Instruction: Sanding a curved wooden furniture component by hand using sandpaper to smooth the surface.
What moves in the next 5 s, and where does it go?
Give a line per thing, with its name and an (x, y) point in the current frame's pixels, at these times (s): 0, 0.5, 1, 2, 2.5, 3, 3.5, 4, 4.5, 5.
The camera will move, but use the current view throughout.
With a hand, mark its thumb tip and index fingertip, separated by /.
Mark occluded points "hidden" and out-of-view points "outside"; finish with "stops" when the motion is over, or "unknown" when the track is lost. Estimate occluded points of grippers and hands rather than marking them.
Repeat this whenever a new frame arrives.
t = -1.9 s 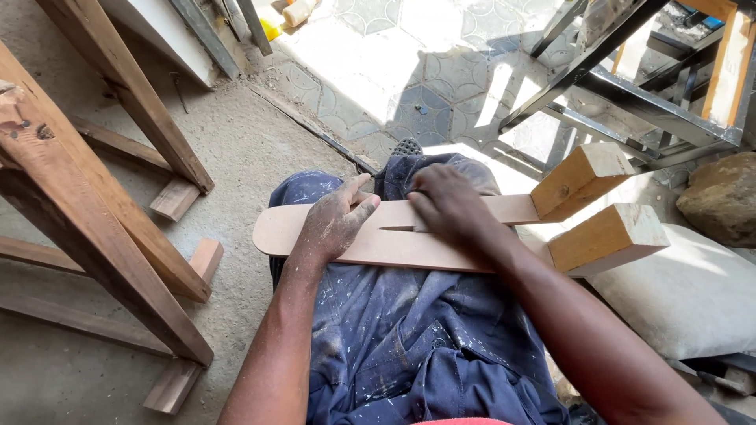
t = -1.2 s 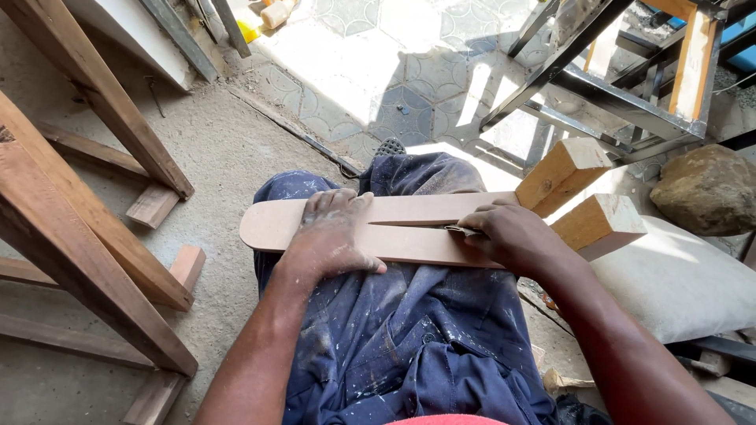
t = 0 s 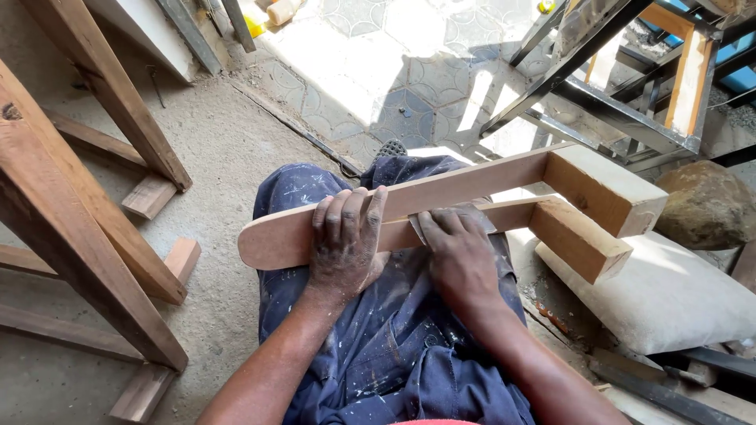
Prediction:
forked wooden furniture piece: (399, 210) (391, 214) (396, 200) (415, 209) (418, 210) (421, 211) (423, 212) (422, 208) stops
folded gray sandpaper: (449, 221) (470, 206) (494, 190) (478, 210) (499, 206) (456, 221) (479, 215) (459, 218) (482, 208) (441, 217)
left hand: (384, 232)/(383, 188) (380, 246)/(369, 186) (378, 223)/(377, 214) (384, 198)/(380, 206) (394, 211)/(383, 211) (398, 219)/(400, 204) (402, 220)/(383, 211) (405, 218)/(384, 213) (403, 210)/(380, 208) (407, 211)/(383, 209)
right hand: (436, 243)/(419, 217) (488, 225)/(480, 209) (493, 197)/(498, 189) (465, 231)/(450, 212) (483, 225)/(471, 218) (442, 252)/(422, 229) (466, 240)/(451, 218) (438, 242)/(420, 227) (476, 224)/(470, 211) (431, 235)/(420, 225)

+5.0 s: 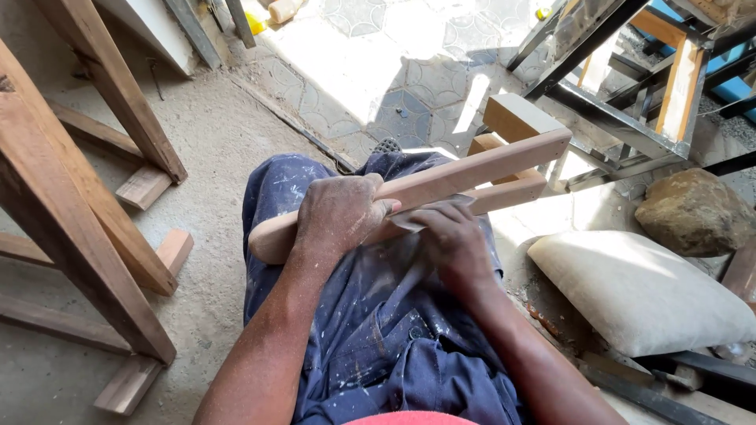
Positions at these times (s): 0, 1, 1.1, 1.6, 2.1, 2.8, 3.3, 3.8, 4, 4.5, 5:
folded gray sandpaper: (430, 211) (478, 200) (424, 216) (480, 202) (492, 225) (460, 204) (453, 210) (538, 190) (440, 219) (562, 193) (517, 231)
left hand: (396, 203)/(373, 201) (393, 203)/(371, 200) (397, 201)/(374, 200) (394, 205)/(372, 204) (394, 208)/(371, 206) (392, 205)/(372, 202) (396, 206)/(374, 202) (393, 210)/(372, 205) (392, 213)/(374, 205) (394, 218)/(399, 198) (393, 209)/(397, 195)
right hand: (420, 229)/(409, 218) (467, 217)/(460, 207) (405, 237)/(397, 231) (463, 216)/(462, 209) (478, 227)/(474, 217) (431, 229)/(415, 216) (425, 233)/(406, 222) (527, 197)/(511, 190) (411, 238)/(403, 230) (555, 197)/(537, 188) (521, 204)/(529, 221)

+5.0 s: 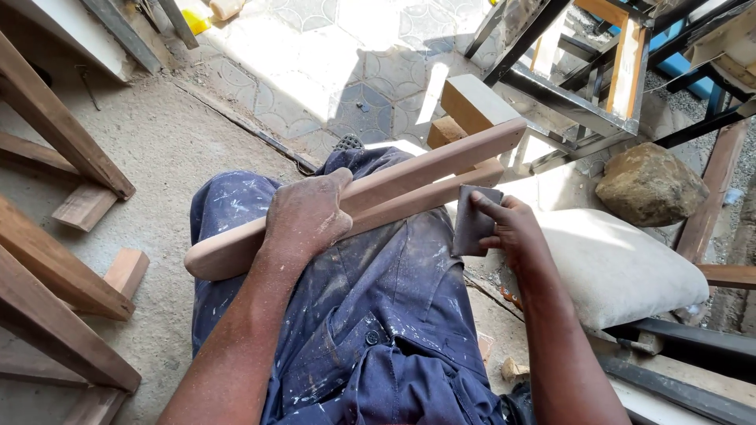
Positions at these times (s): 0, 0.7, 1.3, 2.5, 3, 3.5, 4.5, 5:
folded gray sandpaper: (475, 221) (461, 212) (457, 214) (388, 233) (375, 238) (401, 221) (363, 235) (371, 232)
left hand: (341, 211)/(346, 196) (349, 211)/(344, 206) (347, 214)/(347, 211) (355, 194)/(341, 203) (353, 186)/(336, 195) stops
right hand: (476, 194)/(486, 210) (452, 188)/(466, 197) (452, 185)/(461, 192) (380, 204)/(398, 208) (364, 204)/(379, 214) (408, 196)/(411, 200) (363, 200)/(368, 203) (377, 201)/(380, 204)

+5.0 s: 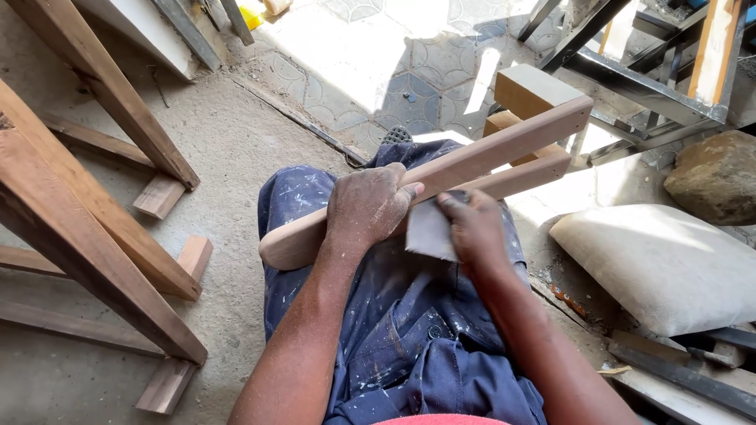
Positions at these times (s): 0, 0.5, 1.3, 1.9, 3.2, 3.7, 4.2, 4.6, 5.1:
forked wooden furniture piece: (425, 185) (430, 183) (427, 181) (425, 183) (424, 187) (420, 190) (420, 193) (414, 186) (402, 195)
folded gray sandpaper: (432, 228) (458, 217) (419, 231) (420, 229) (469, 197) (530, 178) (514, 183) (431, 212) (463, 198)
left hand: (419, 185)/(396, 192) (423, 186)/(399, 191) (417, 179)/(394, 187) (415, 182)/(393, 187) (419, 177)/(392, 193) (414, 187)/(387, 191) (420, 164)/(393, 189) (412, 183)/(387, 181) (388, 143)/(389, 173)
right hand: (440, 196)/(442, 200) (460, 184)/(464, 189) (421, 199)/(426, 204) (430, 203)/(433, 208) (491, 164)/(493, 172) (544, 143)/(550, 154) (509, 191)/(504, 166) (431, 234)/(430, 197) (475, 220)/(458, 187)

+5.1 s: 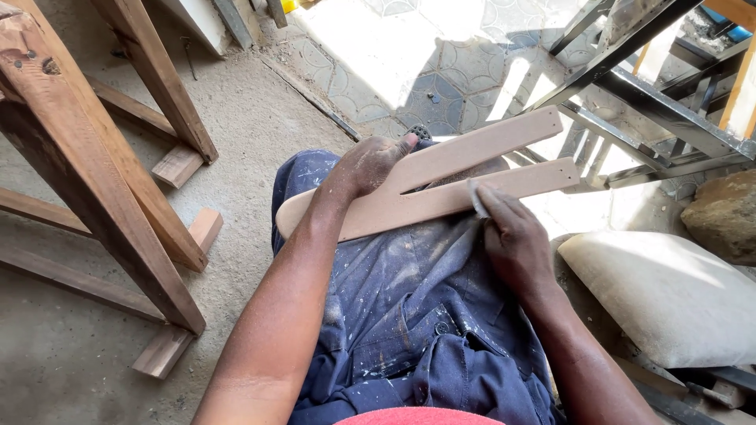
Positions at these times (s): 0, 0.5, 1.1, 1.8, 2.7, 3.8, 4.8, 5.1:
folded gray sandpaper: (480, 198) (433, 193) (434, 189) (438, 192) (428, 200) (427, 194) (417, 207) (458, 199)
left hand: (413, 136)/(408, 167) (396, 126)/(408, 151) (402, 135)/(406, 159) (421, 138)/(412, 168) (416, 132)/(411, 165) stops
right hand: (490, 222)/(476, 187) (425, 227)/(433, 183) (436, 226)/(437, 179) (447, 200)/(445, 190) (430, 205)/(424, 198) (430, 197)/(426, 191) (419, 214)/(418, 215) (461, 215)/(441, 197)

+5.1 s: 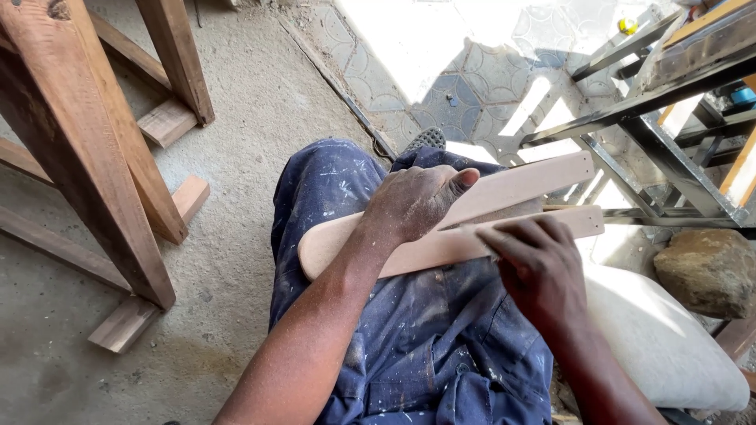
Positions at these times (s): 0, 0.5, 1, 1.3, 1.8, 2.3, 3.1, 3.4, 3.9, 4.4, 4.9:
folded gray sandpaper: (496, 240) (472, 230) (476, 227) (490, 224) (469, 233) (452, 239) (585, 168) (540, 192) (585, 221) (588, 225) (637, 216)
left hand: (476, 169)/(455, 192) (479, 172)/(459, 190) (476, 170)/(461, 186) (474, 167)/(456, 187) (475, 168)/(453, 193) (473, 166)/(448, 194) (463, 181)/(447, 192) (453, 180)/(437, 201) (465, 199)/(452, 193) (472, 206)/(449, 202) (486, 205)/(448, 195)
right hand: (495, 256)/(479, 235) (473, 234)/(470, 228) (474, 229)/(470, 222) (496, 224)/(490, 218) (471, 232)/(466, 225) (448, 241)/(450, 231) (583, 176)/(587, 165) (540, 206)/(542, 182) (580, 232)/(584, 208) (588, 240)/(588, 216) (656, 212)/(649, 205)

